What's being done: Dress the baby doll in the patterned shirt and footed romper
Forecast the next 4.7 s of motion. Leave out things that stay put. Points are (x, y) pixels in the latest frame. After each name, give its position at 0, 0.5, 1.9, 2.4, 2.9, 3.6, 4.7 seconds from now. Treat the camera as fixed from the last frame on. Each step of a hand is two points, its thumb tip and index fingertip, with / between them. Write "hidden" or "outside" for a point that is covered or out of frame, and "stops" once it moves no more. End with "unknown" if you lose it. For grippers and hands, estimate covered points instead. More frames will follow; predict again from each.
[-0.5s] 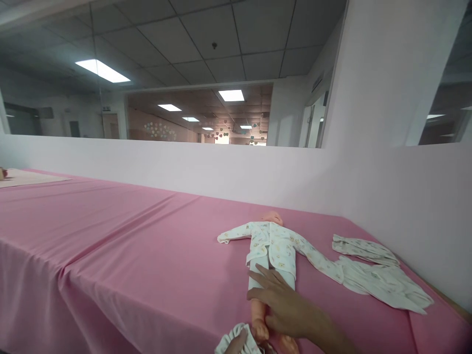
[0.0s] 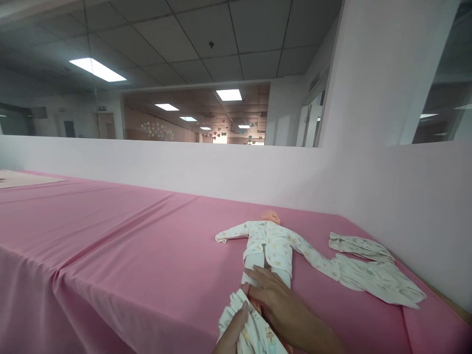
white patterned baby pants: (249, 328) (240, 315) (256, 296) (255, 304) (260, 314) (279, 311) (281, 310)
baby doll in patterned shirt: (268, 249) (269, 249) (270, 251) (270, 252) (275, 253) (283, 251) (283, 251)
left hand: (244, 293)/(258, 293) (254, 293)/(262, 287) (256, 325)/(249, 304) (250, 315)/(240, 293) (242, 301)/(231, 289) (252, 273)/(249, 279) (277, 270)/(275, 276)
right hand: (257, 297)/(247, 310) (256, 331)/(241, 295) (268, 287)/(262, 284) unknown

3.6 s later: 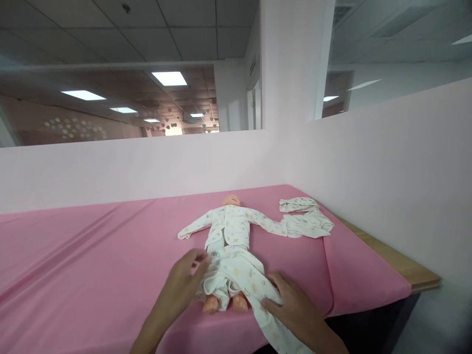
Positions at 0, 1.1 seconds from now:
left hand: (208, 258)/(208, 264) (231, 246)/(230, 252)
right hand: (269, 298)/(267, 286) (238, 250)/(232, 248)

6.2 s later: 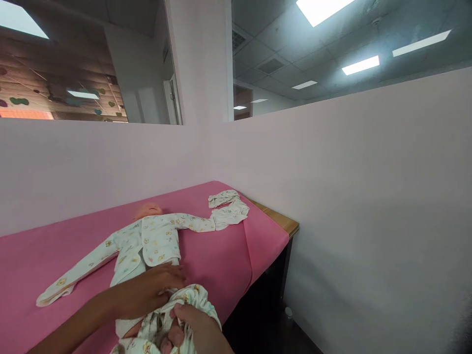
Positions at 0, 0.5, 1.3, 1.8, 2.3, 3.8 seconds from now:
white patterned baby pants: (177, 320) (176, 324) (173, 333) (179, 324) (169, 323) (178, 303)

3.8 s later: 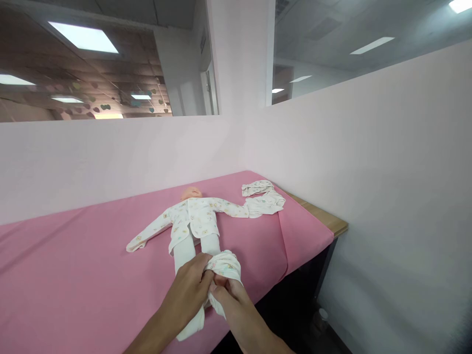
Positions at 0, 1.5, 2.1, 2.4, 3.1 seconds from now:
white patterned baby pants: (220, 275) (211, 272) (201, 279) (195, 280) (201, 257)
left hand: (209, 267)/(213, 275) (203, 279)/(211, 256) (183, 280)/(174, 289) (177, 255)/(170, 268) (179, 233)/(168, 243)
right hand: (214, 281)/(208, 273) (239, 270)/(239, 276) (221, 243)/(215, 245) (189, 262)/(189, 264) (211, 223)/(214, 227)

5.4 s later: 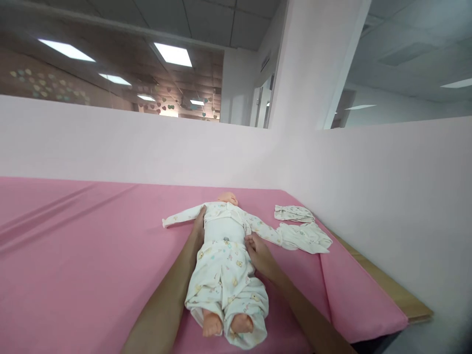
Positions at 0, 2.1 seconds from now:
right hand: (249, 242)/(244, 242) (230, 232)/(228, 235)

